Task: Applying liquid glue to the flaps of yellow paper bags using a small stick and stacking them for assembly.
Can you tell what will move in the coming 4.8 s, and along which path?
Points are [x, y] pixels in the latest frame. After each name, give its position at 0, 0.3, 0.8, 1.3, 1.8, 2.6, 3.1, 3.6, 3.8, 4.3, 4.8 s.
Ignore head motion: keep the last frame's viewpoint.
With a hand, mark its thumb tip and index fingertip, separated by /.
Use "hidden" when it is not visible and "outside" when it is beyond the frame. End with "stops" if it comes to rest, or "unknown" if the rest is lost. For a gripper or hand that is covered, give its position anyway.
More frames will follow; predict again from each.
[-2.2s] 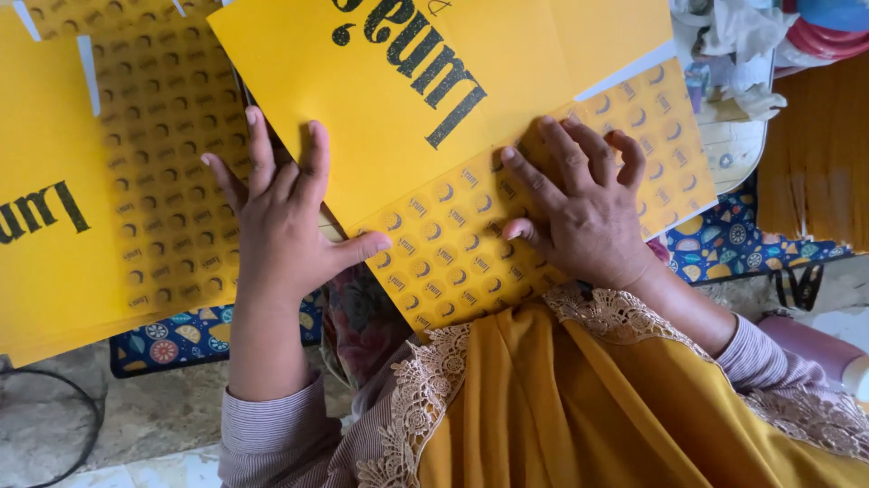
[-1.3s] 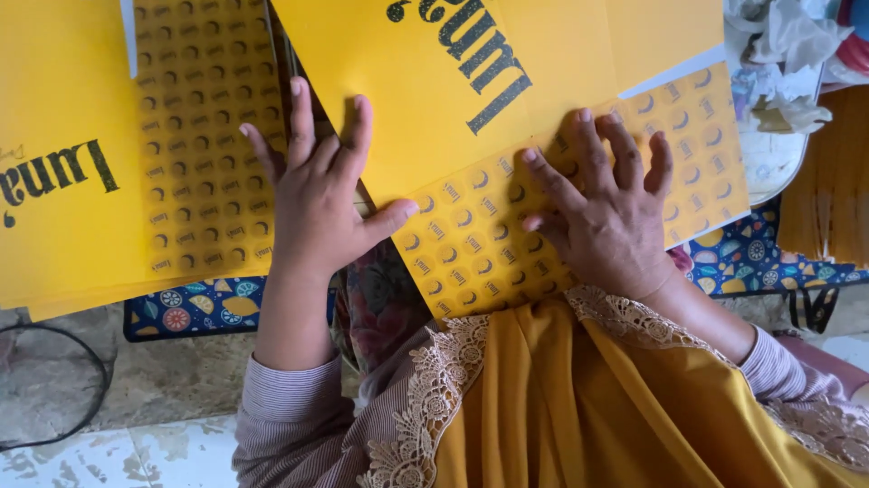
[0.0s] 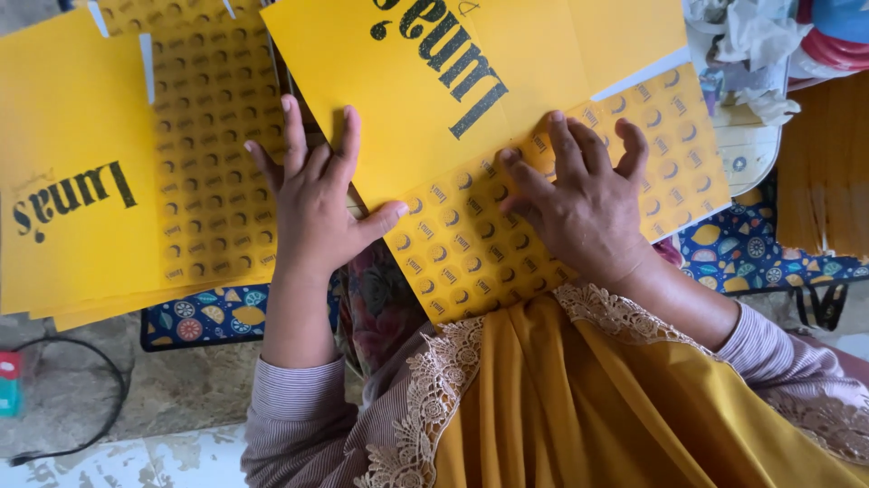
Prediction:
small crumpled white tissue: [764, 106] [764, 106] [764, 106] [764, 106] [788, 108] [489, 159] [577, 120] [518, 151] [469, 173] [454, 187] [455, 186]
left hand: [413, 202]/[349, 113] [406, 190]/[378, 125] [415, 198]/[370, 120] [427, 197]/[382, 120] [423, 204]/[376, 126] [422, 199]/[378, 127] [427, 207]/[381, 130] [430, 209]/[383, 133] [430, 211]/[383, 133] [432, 229]/[377, 141] [427, 222]/[378, 143]
right hand: [499, 194]/[510, 149] [501, 191]/[511, 147] [500, 194]/[507, 144] [653, 89]/[696, 77] [753, 108]/[763, 81] [493, 167]/[489, 159] [587, 114]/[589, 109] [517, 162]/[516, 156] [474, 184]/[468, 178] [463, 191]/[454, 193] [455, 192]/[450, 186]

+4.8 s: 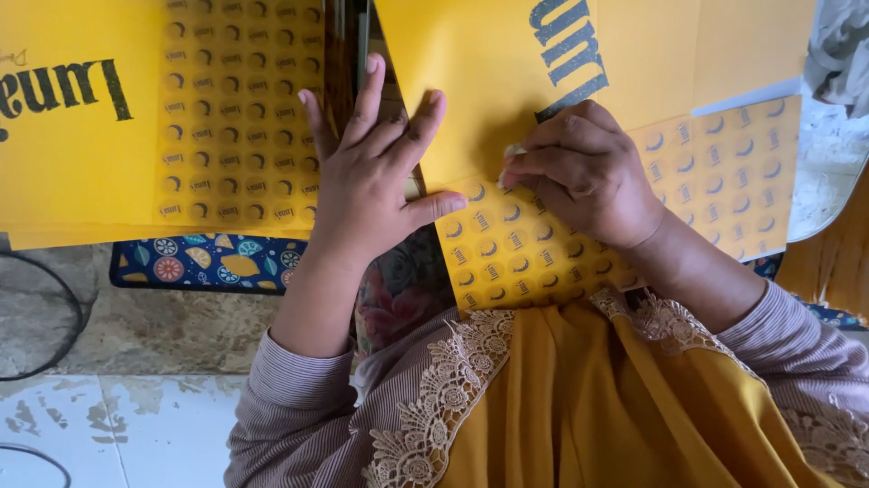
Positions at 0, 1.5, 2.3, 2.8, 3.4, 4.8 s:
small crumpled white tissue: [511, 163] [492, 161] [632, 112] [598, 126] [540, 155] hidden
left hand: [476, 197]/[441, 98] [459, 210]/[423, 92] [465, 213]/[428, 95] [465, 217]/[429, 99] [464, 220]/[434, 99] [463, 204]/[442, 110]
right hand: [510, 169]/[509, 162] [491, 179]/[488, 169] [617, 127]/[621, 123] [588, 139]/[592, 129] [545, 168]/[537, 159] [444, 173]/[449, 173]

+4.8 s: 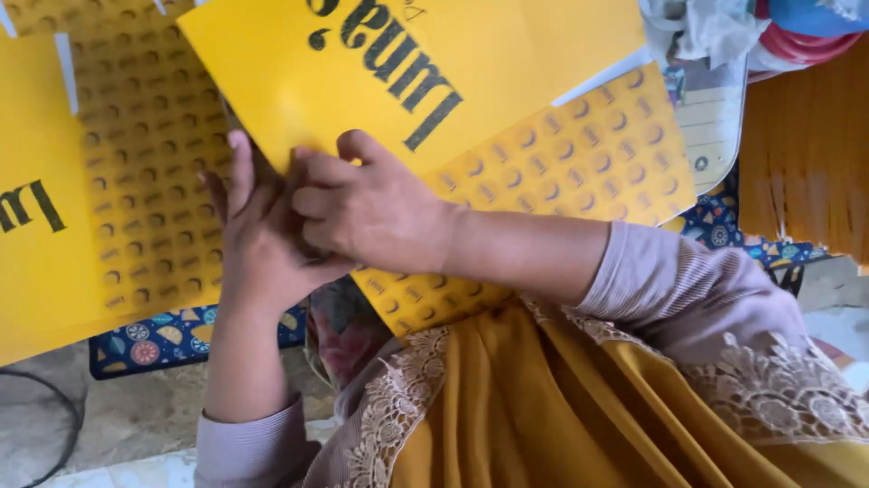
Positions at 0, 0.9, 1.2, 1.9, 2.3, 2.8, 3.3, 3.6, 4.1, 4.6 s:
yellow Luna's paper bag: [454, 119] [443, 135] [449, 140] [454, 142] [451, 151] [441, 159] [444, 163] [443, 160] [442, 150] [439, 152]
small crumpled white tissue: hidden [536, 127] [526, 138] [438, 199] [366, 245] [442, 200] [486, 183] [398, 221] [327, 256] [467, 181]
left hand: [363, 245]/[313, 165] [357, 262]/[291, 170] [366, 271]/[299, 176] [383, 274]/[327, 174] [383, 270]/[332, 174] [383, 275]/[320, 180] [382, 278]/[319, 176] [385, 278]/[325, 174] [373, 273]/[312, 171] [377, 276]/[315, 173]
right hand: [322, 225]/[327, 224] [544, 112]/[541, 119] [534, 138]/[531, 130] [449, 190]/[446, 187] [382, 231]/[376, 226] [449, 205]/[447, 200] [494, 183]/[489, 173] [405, 228]/[400, 219] [341, 249]/[332, 246] [469, 173]/[470, 184]

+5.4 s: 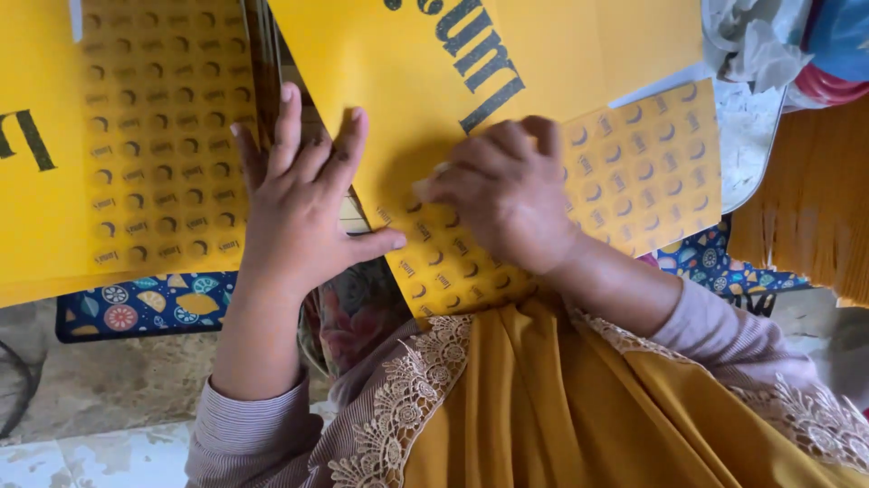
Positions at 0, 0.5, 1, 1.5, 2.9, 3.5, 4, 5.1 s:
small crumpled white tissue: [426, 187] [581, 122] [544, 139] [506, 156] [580, 113] [585, 117] [567, 132] [376, 228]
left hand: [404, 239]/[362, 112] [406, 237]/[357, 112] [397, 223]/[361, 111] [413, 233]/[358, 108] [416, 233]/[362, 115] [411, 237]/[366, 116] [412, 245]/[367, 119] [418, 241]/[376, 126]
right hand: [436, 179]/[425, 178] [587, 118]/[588, 129] [393, 206]/[395, 202] [517, 159]/[512, 152] [576, 121]/[587, 113] [583, 121]/[600, 114] [567, 126]/[581, 121] [386, 201]/[390, 206]

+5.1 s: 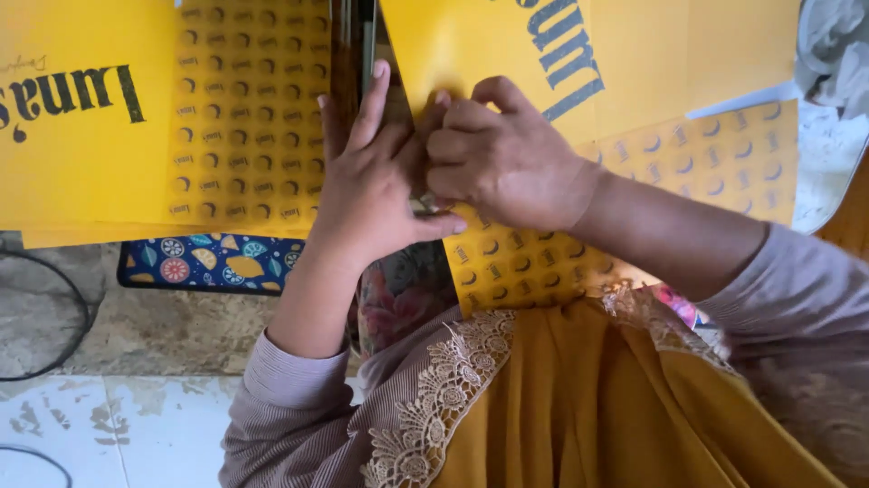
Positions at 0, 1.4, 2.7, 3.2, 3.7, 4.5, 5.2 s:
yellow Luna's paper bag: [589, 106] [572, 111] [581, 105] [595, 115] [587, 114] [582, 114] [588, 109]
small crumpled white tissue: [432, 202] [667, 123] [496, 185] [584, 157] [670, 129] [617, 147] [571, 162]
left hand: [468, 221]/[446, 102] [449, 229]/[421, 112] [465, 233]/[444, 112] [464, 233]/[437, 118] [455, 230]/[435, 108] [461, 227]/[436, 110] [461, 231]/[439, 103]
right hand: [445, 176]/[449, 182] [670, 106]/[683, 115] [510, 176]/[507, 182] [479, 178]/[486, 184] [671, 112]/[677, 112] [464, 175]/[447, 178] [582, 129]/[583, 147]

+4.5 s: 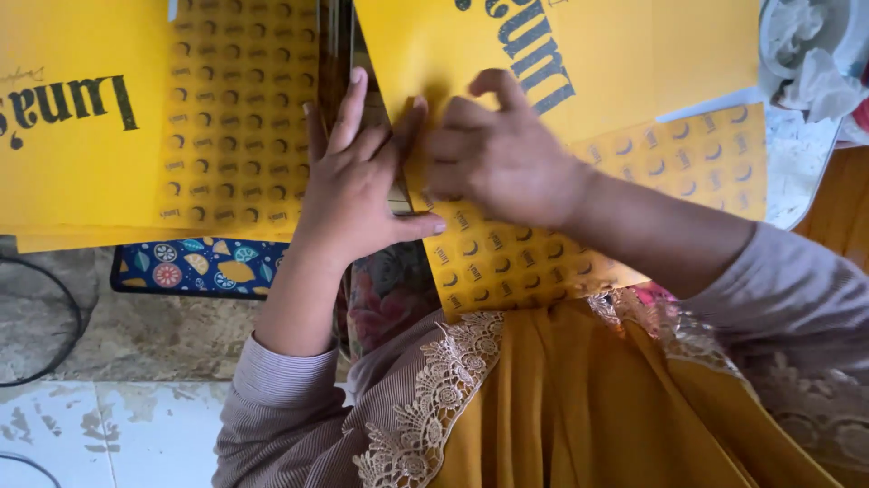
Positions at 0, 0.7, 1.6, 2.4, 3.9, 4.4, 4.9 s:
yellow Luna's paper bag: [562, 108] [567, 104] [564, 107] [577, 84] [412, 35] [191, 88] [144, 108]
small crumpled white tissue: [598, 141] [553, 156] [639, 130] [744, 158] [762, 163] hidden hidden
left hand: [447, 221]/[419, 103] [447, 224]/[422, 96] [441, 221]/[416, 96] [438, 215]/[401, 116] [270, 175]/[183, 111] [188, 206]/[128, 214] [174, 198]/[85, 226]
right hand: [447, 168]/[430, 170] [563, 123]/[565, 142] [647, 98]/[650, 115] [733, 157]/[751, 167] [756, 159]/[758, 162] unknown

